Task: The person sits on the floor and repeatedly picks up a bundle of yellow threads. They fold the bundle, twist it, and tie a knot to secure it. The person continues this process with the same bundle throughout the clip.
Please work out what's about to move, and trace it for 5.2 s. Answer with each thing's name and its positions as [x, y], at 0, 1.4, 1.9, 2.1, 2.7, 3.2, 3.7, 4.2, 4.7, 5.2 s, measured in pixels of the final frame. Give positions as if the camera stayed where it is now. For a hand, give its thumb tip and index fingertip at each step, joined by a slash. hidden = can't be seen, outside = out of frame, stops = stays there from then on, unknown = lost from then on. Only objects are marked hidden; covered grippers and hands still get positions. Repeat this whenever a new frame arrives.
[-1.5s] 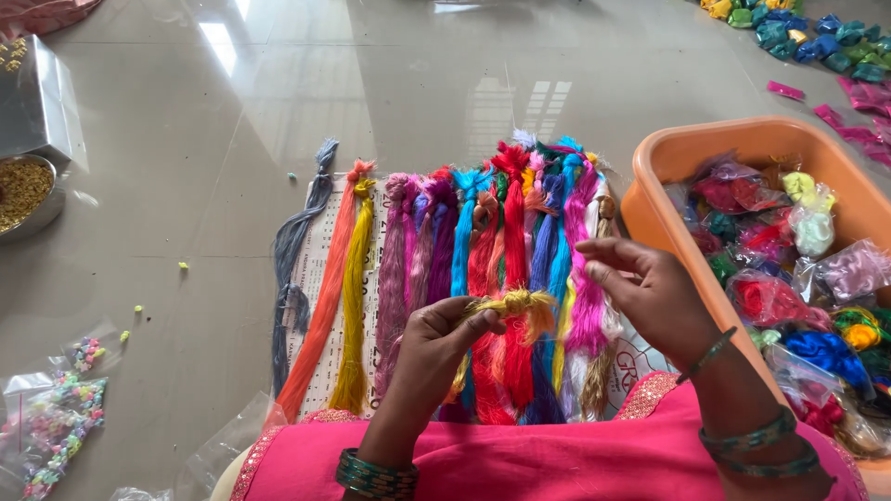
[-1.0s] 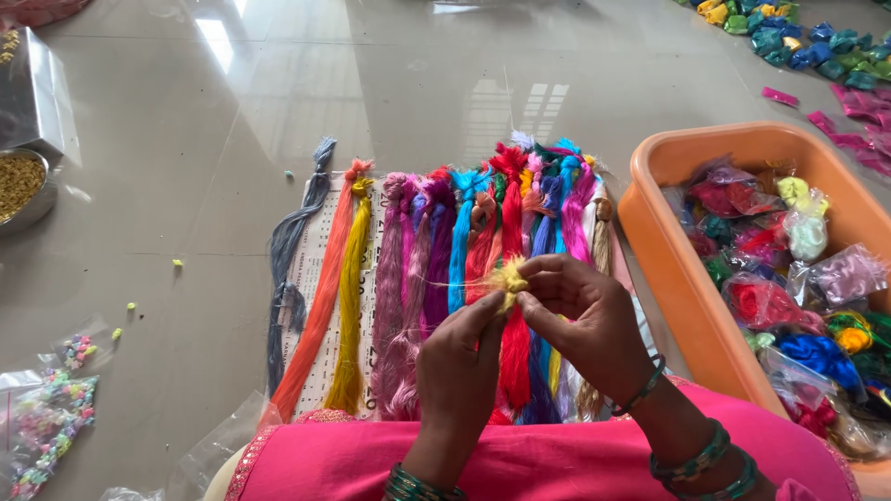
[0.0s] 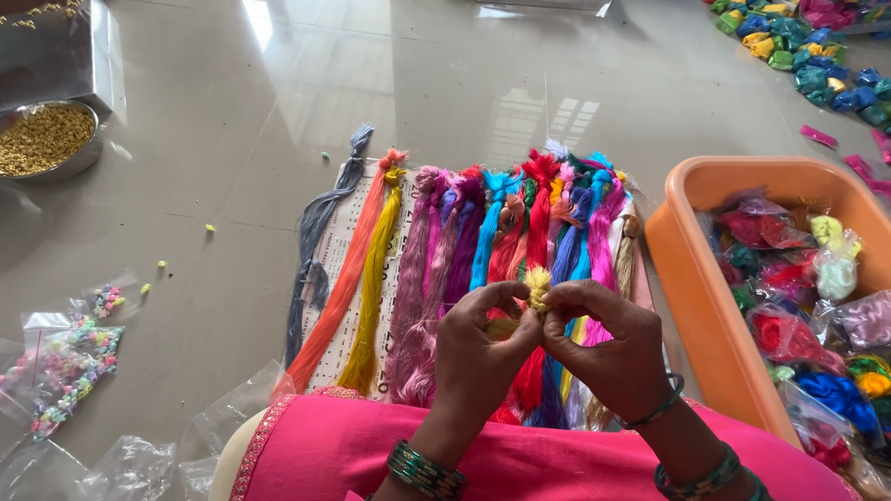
pale golden-yellow thread bundle: [536, 294] [533, 325] [511, 323] [511, 328] [523, 319] [525, 316] [511, 319] [508, 316] [509, 326] [517, 320]
left hand: [535, 313]/[523, 292] [533, 319]/[527, 327] [522, 323]/[505, 327] [523, 332]/[512, 332] [528, 322]/[530, 323] [526, 317]/[520, 327] [517, 323]/[505, 324] [525, 316]/[505, 314] [520, 324]/[506, 332] [524, 316]/[519, 330]
right hand: [547, 322]/[550, 301] [545, 332]/[542, 317] [536, 339]/[526, 310] [533, 346]/[525, 317] [532, 334]/[532, 310] [541, 319]/[530, 304] [530, 337]/[525, 308] [527, 333]/[529, 304] [519, 343]/[524, 318] [530, 330]/[523, 311]

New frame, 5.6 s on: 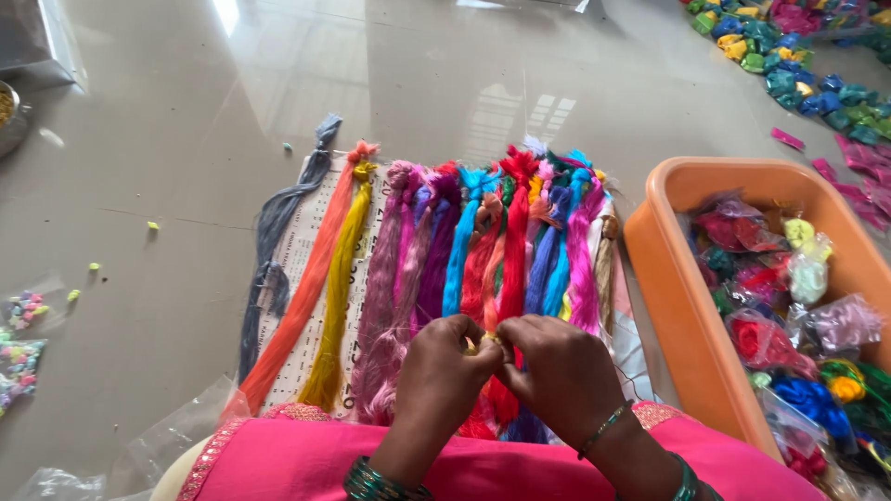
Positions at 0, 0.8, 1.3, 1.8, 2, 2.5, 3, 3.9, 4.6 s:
pale golden-yellow thread bundle: [483, 341] [484, 328] [504, 329] [497, 334] [515, 333] [538, 320] [532, 335] [551, 343] [547, 337]
left hand: [495, 342]/[479, 348] [494, 329]/[483, 334] [493, 316]/[494, 325] [479, 307]/[489, 311] [491, 312]/[503, 316] [510, 340]/[519, 363] [503, 339]/[515, 346] [518, 360]/[528, 352] [510, 358]/[523, 346]
right hand: [500, 354]/[506, 339] [503, 349]/[497, 315] [537, 328]/[526, 314] [549, 352]/[540, 367] [590, 310]/[577, 332] [577, 314]/[576, 302] [587, 302]/[584, 321] [607, 276]/[588, 306] [627, 276]/[606, 303]

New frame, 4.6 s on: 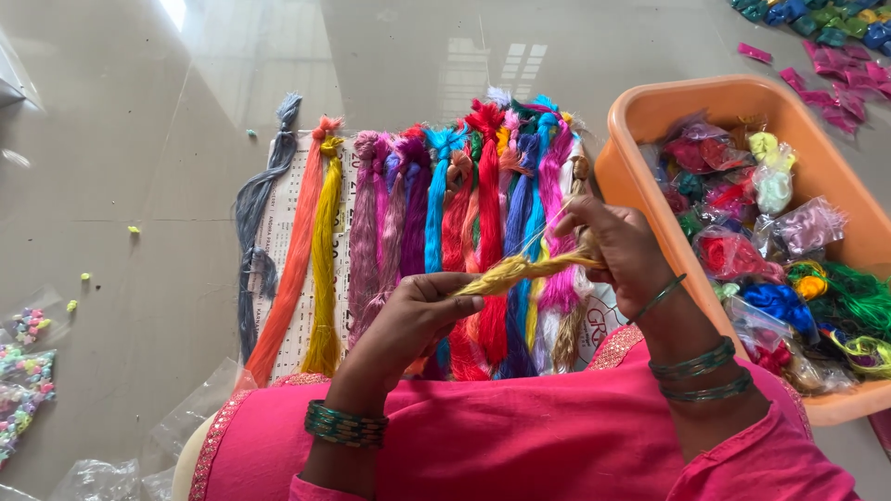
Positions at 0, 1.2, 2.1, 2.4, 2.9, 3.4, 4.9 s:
pale golden-yellow thread bundle: [510, 271] [486, 264] [473, 250] [474, 259] [510, 278] [466, 266] [483, 261]
left hand: [477, 295]/[490, 284] [458, 281]/[470, 279] [456, 275]/[468, 280] [466, 270]/[459, 223] [499, 292]/[508, 291] [470, 266]/[472, 260] [470, 268]/[474, 261]
right hand: [575, 203]/[561, 232] [538, 247]/[512, 237] [548, 250]/[524, 256] [535, 263]/[527, 278] [556, 253]/[547, 268] [542, 236]/[522, 227] [524, 234]/[517, 249]

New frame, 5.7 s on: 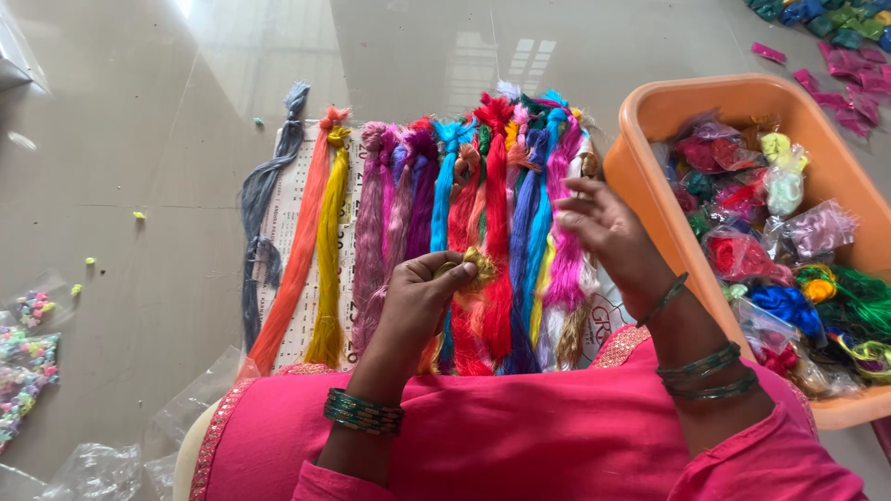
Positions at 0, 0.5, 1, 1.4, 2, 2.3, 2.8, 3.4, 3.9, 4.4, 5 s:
pale golden-yellow thread bundle: [476, 267] [494, 262] [440, 333] [522, 307] [491, 319] [479, 327] [491, 305] [500, 276] [452, 298] [483, 303] [482, 266]
left hand: [468, 265]/[476, 261] [467, 266]/[474, 271] [455, 268]/[424, 260] [509, 308]/[515, 296] [484, 299]/[481, 274] [486, 305]/[491, 279] [505, 275]/[508, 248] [501, 279]/[487, 282] [475, 276]/[463, 270] [484, 268]/[482, 275] [462, 257]/[461, 249]
right hand: [564, 218]/[562, 187] [545, 253]/[507, 233] [564, 246]/[549, 222] [572, 254]/[554, 233] [570, 261]/[551, 239] [563, 260]/[544, 238] [545, 317]/[504, 271] [524, 263]/[514, 256] [541, 261]/[534, 243] [537, 275]/[529, 255] [518, 268]/[504, 273]

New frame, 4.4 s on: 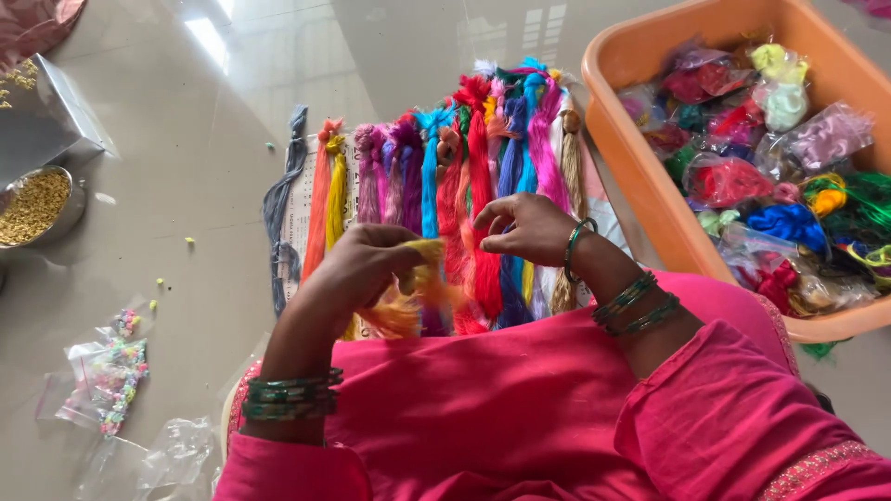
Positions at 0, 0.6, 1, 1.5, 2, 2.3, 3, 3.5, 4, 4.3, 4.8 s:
pale golden-yellow thread bundle: [422, 278] [418, 245] [421, 244] [404, 259] [406, 278] [409, 280] [415, 272] [410, 273] [432, 236] [396, 231] [413, 264]
left hand: [415, 246]/[419, 253] [392, 240]/[396, 233] [401, 228]/[414, 227] [412, 248]/[424, 239] [401, 252]/[410, 258] [408, 243]/[411, 262] [413, 254]/[417, 257] [418, 242]/[423, 245] [402, 243]/[399, 246] [379, 213]/[384, 216] [414, 241]/[423, 245]
right hand: [482, 245]/[478, 227] [454, 241]/[445, 248] [457, 240]/[451, 236] [486, 212]/[483, 210] [482, 236]/[476, 228] [480, 241]/[476, 229] [482, 256]/[477, 241] [454, 269]/[429, 244] [464, 200]/[455, 211] [472, 235]/[468, 215] [468, 247]/[460, 227]

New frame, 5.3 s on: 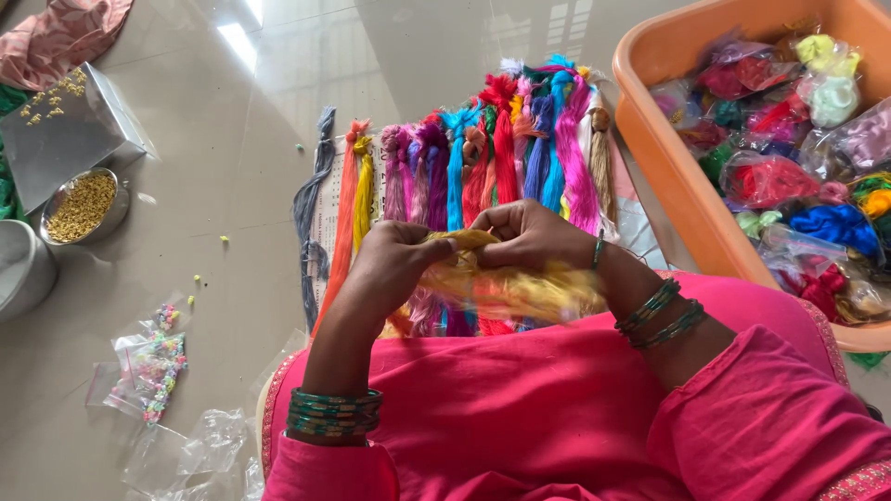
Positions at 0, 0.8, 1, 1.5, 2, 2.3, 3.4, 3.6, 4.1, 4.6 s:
pale golden-yellow thread bundle: [473, 271] [408, 234] [420, 261] [441, 272] [438, 271] [401, 263] [427, 260] [438, 257] stops
left hand: [451, 244]/[447, 258] [404, 229]/[406, 235] [417, 257]/[411, 260] [461, 246]/[458, 255] [433, 225]/[438, 240] [403, 202]/[411, 217] [439, 236]/[452, 229] [449, 237]/[462, 233] [433, 231]/[453, 223] [435, 230]/[451, 222]
right hand: [479, 256]/[465, 248] [530, 238]/[540, 215] [525, 249]/[531, 225] [453, 280]/[436, 258] [490, 285]/[492, 267] [513, 270]/[517, 232] [488, 235]/[461, 207] [457, 242]/[435, 215] [463, 241]/[461, 207] [456, 276]/[439, 214]

